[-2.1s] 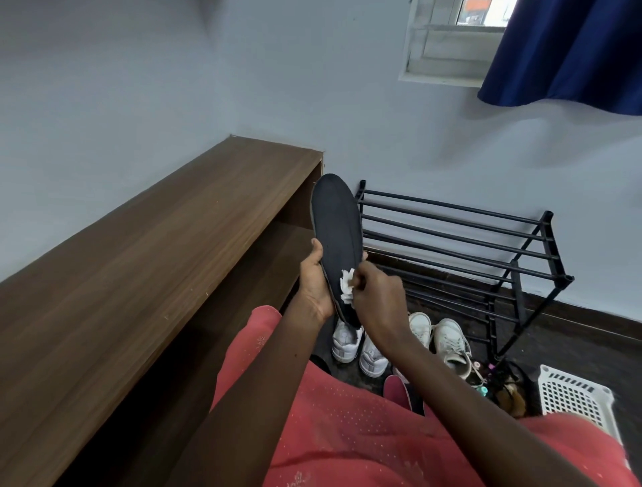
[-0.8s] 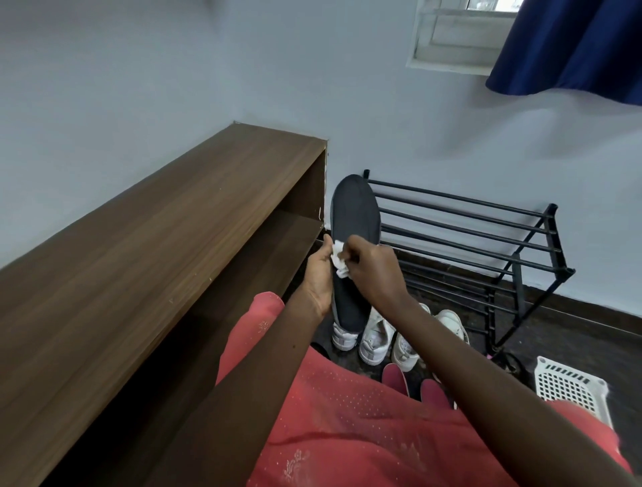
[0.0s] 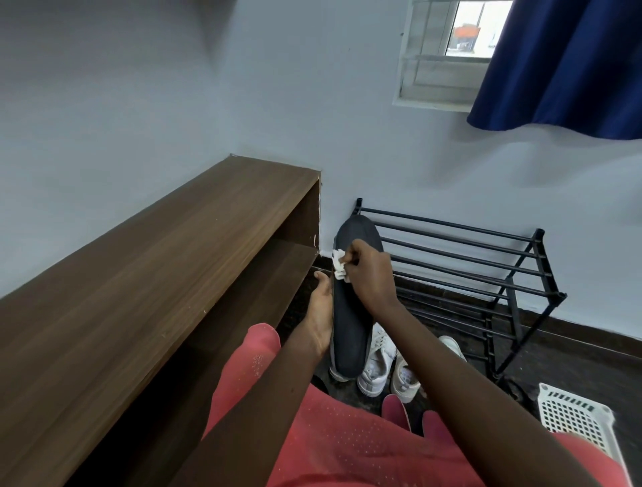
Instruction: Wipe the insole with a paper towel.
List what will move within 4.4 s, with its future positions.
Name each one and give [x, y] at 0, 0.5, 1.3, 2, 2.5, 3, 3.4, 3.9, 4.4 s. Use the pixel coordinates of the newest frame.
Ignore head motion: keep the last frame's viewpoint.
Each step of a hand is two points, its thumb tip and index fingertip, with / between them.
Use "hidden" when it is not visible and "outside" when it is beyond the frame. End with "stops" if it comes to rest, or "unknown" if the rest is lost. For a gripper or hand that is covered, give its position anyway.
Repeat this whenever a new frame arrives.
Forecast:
black insole: [352, 294] [344, 286] [322, 277] [317, 270] [329, 275] [356, 292] [357, 307] [351, 310] [345, 312]
crumpled white paper towel: [340, 265] [329, 315] [320, 321] [327, 322] [330, 293] [343, 260] [336, 278] [350, 261] [329, 285]
left hand: [320, 272]/[359, 275] [303, 269]/[338, 274] [302, 257]/[334, 263] [292, 251]/[329, 258] [302, 255]/[344, 267] [336, 266]/[372, 275] [308, 250]/[358, 255] [329, 251]/[366, 257] [327, 255]/[358, 267]
right hand: [354, 266]/[348, 265] [346, 313]/[340, 313] [333, 319]/[332, 314] [343, 322]/[338, 316] [349, 292]/[339, 292] [358, 256]/[353, 257] [350, 280]/[339, 269] [357, 261]/[349, 253] [337, 280]/[334, 277]

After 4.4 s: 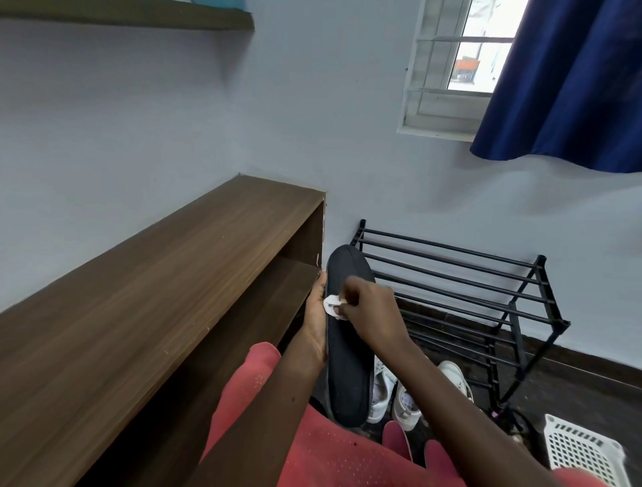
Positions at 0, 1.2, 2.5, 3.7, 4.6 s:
crumpled white paper towel: [334, 306] [337, 301] [351, 270] [351, 270] [373, 259]
left hand: [332, 276]/[363, 289] [331, 273]/[363, 283] [348, 278]/[383, 289] [347, 275]/[379, 283] [352, 275]/[390, 289]
right hand: [341, 302]/[339, 298] [333, 307]/[334, 294] [356, 272]/[353, 256] [359, 270]/[353, 261] [381, 258]/[374, 250]

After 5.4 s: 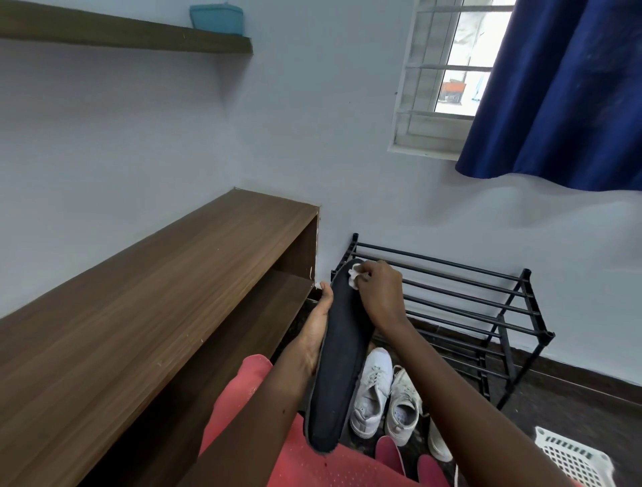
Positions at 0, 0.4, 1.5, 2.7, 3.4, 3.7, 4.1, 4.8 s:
black insole: [341, 351] [333, 343] [329, 355] [328, 370] [333, 370] [325, 377] [326, 376] [319, 370]
crumpled white paper towel: [354, 275] [333, 317] [348, 274] [320, 300] [348, 273] [329, 294] [332, 289] [314, 311]
left hand: [327, 281]/[362, 298] [311, 274]/[347, 295] [319, 285]/[362, 302] [311, 285]/[337, 297] [322, 286]/[354, 299] [306, 278]/[349, 293] [340, 285]/[357, 300] [294, 276]/[325, 287]
right hand: [366, 277]/[358, 270] [343, 319]/[334, 314] [358, 275]/[349, 267] [329, 300]/[316, 293] [365, 278]/[354, 270] [344, 296]/[324, 288] [338, 298]/[330, 294] [329, 315]/[309, 310]

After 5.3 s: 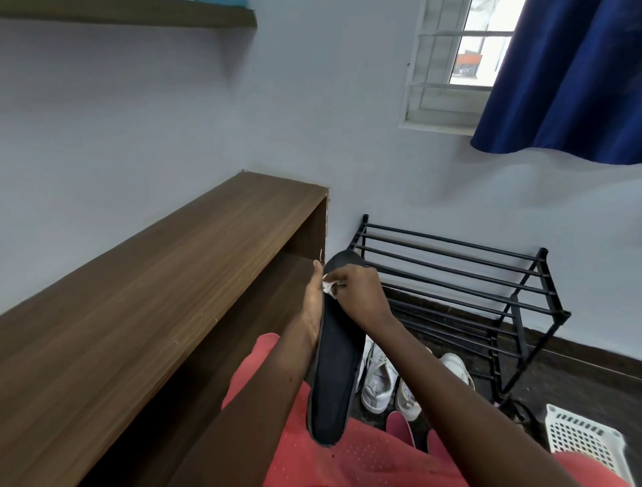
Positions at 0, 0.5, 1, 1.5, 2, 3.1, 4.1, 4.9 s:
black insole: [338, 347] [342, 357] [337, 335] [340, 338] [344, 347] [350, 348] [336, 342] [339, 318]
crumpled white paper towel: [329, 287] [345, 268] [355, 291] [357, 284] [348, 276] [361, 276] [330, 319] [327, 320]
left hand: [315, 264]/[351, 274] [340, 274]/[363, 283] [312, 261]/[344, 276] [308, 264]/[345, 278] [325, 267]/[358, 279] [328, 268]/[366, 276] [312, 267]/[339, 272] [304, 268]/[340, 278]
right hand: [340, 283]/[326, 276] [345, 272]/[341, 273] [363, 289]/[353, 283] [363, 282]/[352, 280] [357, 271]/[352, 270] [371, 284]/[360, 284] [342, 313]/[326, 314] [334, 321]/[332, 305]

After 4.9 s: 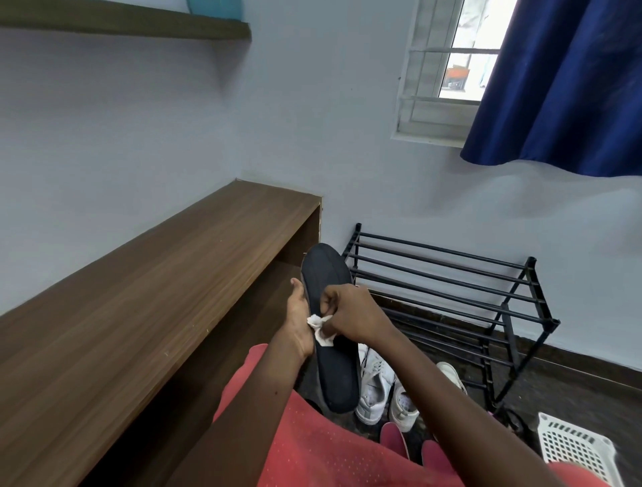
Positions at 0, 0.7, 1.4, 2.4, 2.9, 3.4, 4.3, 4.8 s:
black insole: [332, 327] [336, 314] [337, 307] [328, 300] [340, 307] [330, 290] [357, 425] [355, 468]
crumpled white paper towel: [320, 329] [326, 301] [334, 284] [318, 323] [335, 282] [330, 308] [435, 436] [424, 461]
left hand: [297, 277]/[333, 287] [312, 280]/[353, 292] [321, 278]/[358, 283] [311, 274]/[340, 290] [324, 282]/[352, 292] [308, 275]/[329, 281] [346, 423]/[344, 421] [349, 470]/[338, 460]
right hand: [328, 330]/[326, 315] [328, 305]/[320, 294] [347, 279]/[335, 278] [330, 328]/[324, 312] [352, 279]/[348, 265] [347, 308]/[339, 291] [426, 438]/[433, 438] [420, 468]/[429, 466]

